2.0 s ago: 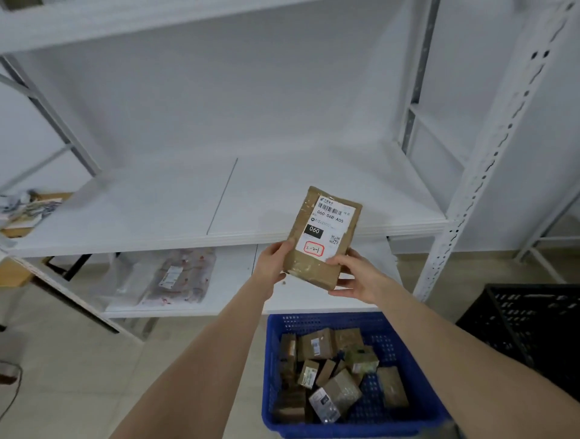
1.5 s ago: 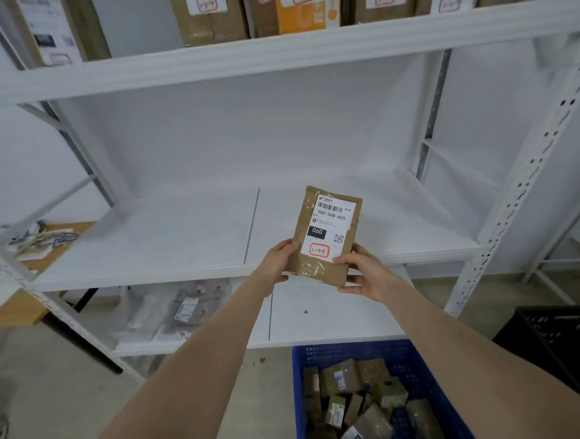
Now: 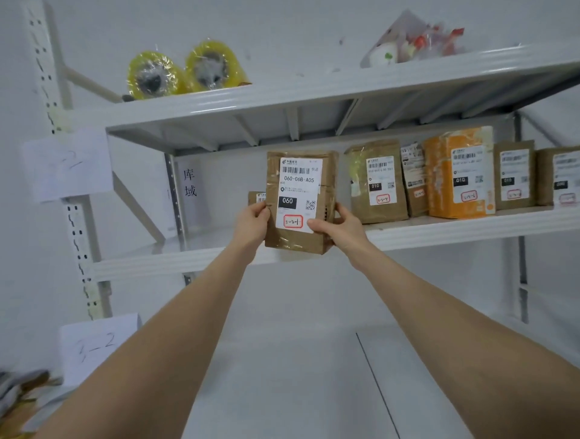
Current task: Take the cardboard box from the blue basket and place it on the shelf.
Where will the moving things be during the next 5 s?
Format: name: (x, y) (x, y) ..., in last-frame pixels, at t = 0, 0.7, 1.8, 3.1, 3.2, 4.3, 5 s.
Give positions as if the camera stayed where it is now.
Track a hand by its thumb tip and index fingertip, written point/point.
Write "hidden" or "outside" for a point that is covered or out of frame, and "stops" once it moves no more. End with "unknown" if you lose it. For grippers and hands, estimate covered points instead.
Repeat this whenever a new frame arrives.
flat brown box with white 060 label: (300, 201) (198, 202) (182, 215) (183, 215) (184, 215) (176, 214) hidden
left hand: (264, 212)/(280, 207) (174, 213)/(179, 204) (163, 197)/(155, 174) (170, 205)/(172, 174) (171, 205)/(173, 175) (183, 208)/(189, 188) (357, 366)/(373, 348)
right hand: (306, 222)/(320, 206) (209, 220)/(220, 203) (192, 235)/(208, 214) (202, 238)/(193, 210) (203, 237)/(194, 210) (209, 229)/(211, 210) (388, 384)/(391, 362)

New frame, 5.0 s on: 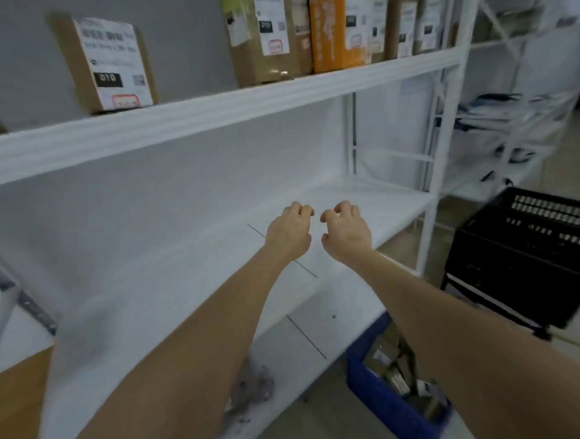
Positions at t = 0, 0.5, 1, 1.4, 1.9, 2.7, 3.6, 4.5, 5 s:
small taped box with yellow label: hidden (414, 343) (414, 343) (414, 343) (414, 343) (409, 335) (407, 249) (391, 210) (388, 192)
left hand: (300, 230)/(308, 209) (423, 284)/(420, 270) (432, 291)/(429, 282) (433, 298)/(428, 294) (427, 328)/(413, 321) (415, 308)/(408, 314) (435, 231)/(440, 234) (435, 196)/(423, 202) (424, 178)/(425, 182)
right hand: (329, 232)/(325, 215) (462, 283)/(450, 267) (467, 284)/(458, 272) (454, 298)/(443, 286) (435, 325)/(431, 319) (419, 297)/(423, 309) (456, 210)/(452, 217) (436, 188)/(435, 197) (437, 169)/(428, 184)

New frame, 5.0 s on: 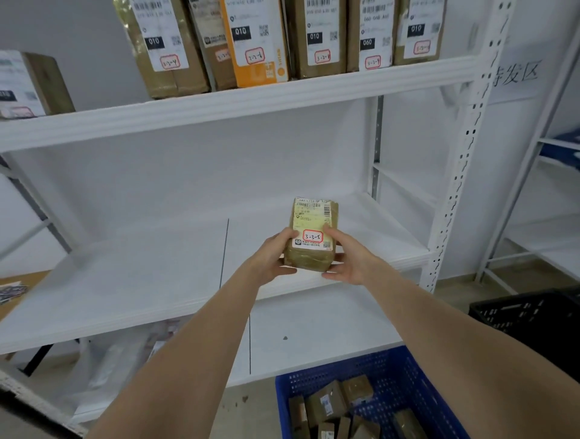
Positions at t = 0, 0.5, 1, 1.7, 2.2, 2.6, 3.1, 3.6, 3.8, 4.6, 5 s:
small taped box with yellow label: (313, 234) (278, 230) (277, 241) (268, 259) (245, 265) (234, 269) (232, 266) (232, 265) (232, 262) (232, 251) (228, 250)
left hand: (297, 234)/(304, 239) (259, 223)/(265, 233) (256, 232)/(270, 243) (254, 246)/(260, 250) (230, 255)/(232, 254) (218, 258)/(220, 257) (218, 265)/(214, 243) (214, 272)/(217, 248) (214, 266)/(217, 245) (216, 257)/(218, 235) (234, 272)/(241, 250)
right hand: (319, 228)/(317, 241) (277, 226)/(285, 233) (277, 235)/(286, 243) (276, 267)/(278, 253) (247, 269)/(254, 257) (237, 273)/(244, 259) (237, 273)/(236, 244) (242, 265)/(232, 252) (241, 263)/(232, 248) (239, 254)/(233, 238) (268, 269)/(270, 245)

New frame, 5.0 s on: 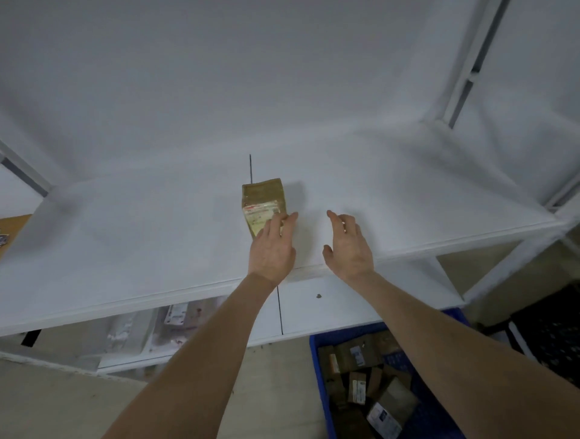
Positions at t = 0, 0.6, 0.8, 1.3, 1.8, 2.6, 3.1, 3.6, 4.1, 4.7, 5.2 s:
long brown box with white label at one end: (392, 409) (392, 409) (392, 409) (402, 405) (397, 411) (429, 349) (472, 335) (527, 391) (437, 335) (411, 318) (330, 311)
left hand: (280, 251)/(289, 218) (435, 359)/(427, 331) (442, 371)/(429, 349) (395, 389)/(388, 375) (397, 388)/(396, 390) (429, 320)/(426, 327) (426, 347)/(387, 335) (522, 359)/(442, 289) (396, 313)/(369, 307) (337, 310)/(326, 294) (251, 318)/(264, 309)
right hand: (328, 245)/(332, 209) (476, 347)/(470, 320) (468, 369)/(466, 344) (416, 393)/(419, 379) (406, 387)/(406, 390) (438, 362)/(439, 355) (523, 332)/(518, 336) (540, 354)/(537, 335) (487, 321)/(505, 293) (456, 320)/(452, 313) (379, 307)/(373, 296)

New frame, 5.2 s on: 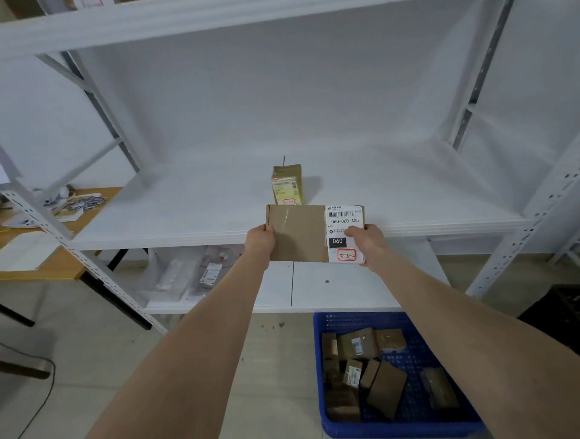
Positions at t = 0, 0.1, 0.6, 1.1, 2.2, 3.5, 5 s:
long brown box with white label at one end: (315, 234) (301, 234) (237, 220) (177, 197) (181, 207) (175, 210) (180, 194)
left hand: (265, 227)/(274, 230) (251, 235)/(263, 238) (193, 222)/(199, 214) (135, 186)/(141, 193) (143, 192)/(153, 196) (152, 215)/(161, 202) (185, 215)/(196, 197)
right hand: (347, 234)/(346, 231) (331, 233)/(330, 231) (249, 198)/(262, 205) (194, 168)/(206, 188) (198, 196)/(204, 201) (190, 211)/(186, 198) (210, 220)/(210, 197)

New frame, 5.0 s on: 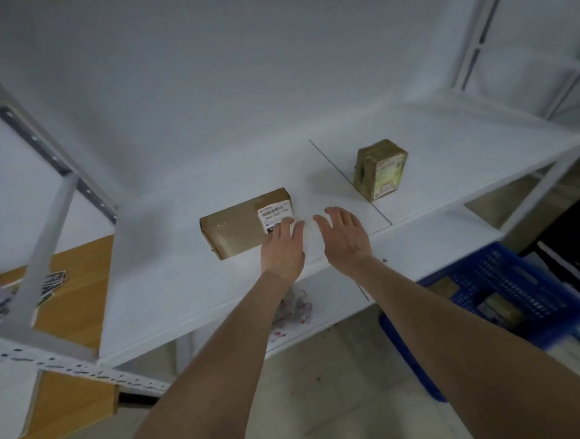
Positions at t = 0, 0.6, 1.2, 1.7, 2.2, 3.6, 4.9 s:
small brown box with white 010 label: (500, 310) (500, 310) (500, 310) (497, 309) (493, 309) (497, 276) (549, 199)
left hand: (295, 248)/(298, 218) (464, 305)/(467, 278) (568, 305)/(554, 281) (547, 277)/(537, 262) (513, 304)/(504, 298) (532, 247)/(510, 256) outside
right hand: (331, 242)/(317, 212) (490, 309)/(489, 278) outside (574, 282)/(558, 261) (520, 310)/(517, 287) (557, 249)/(543, 249) outside

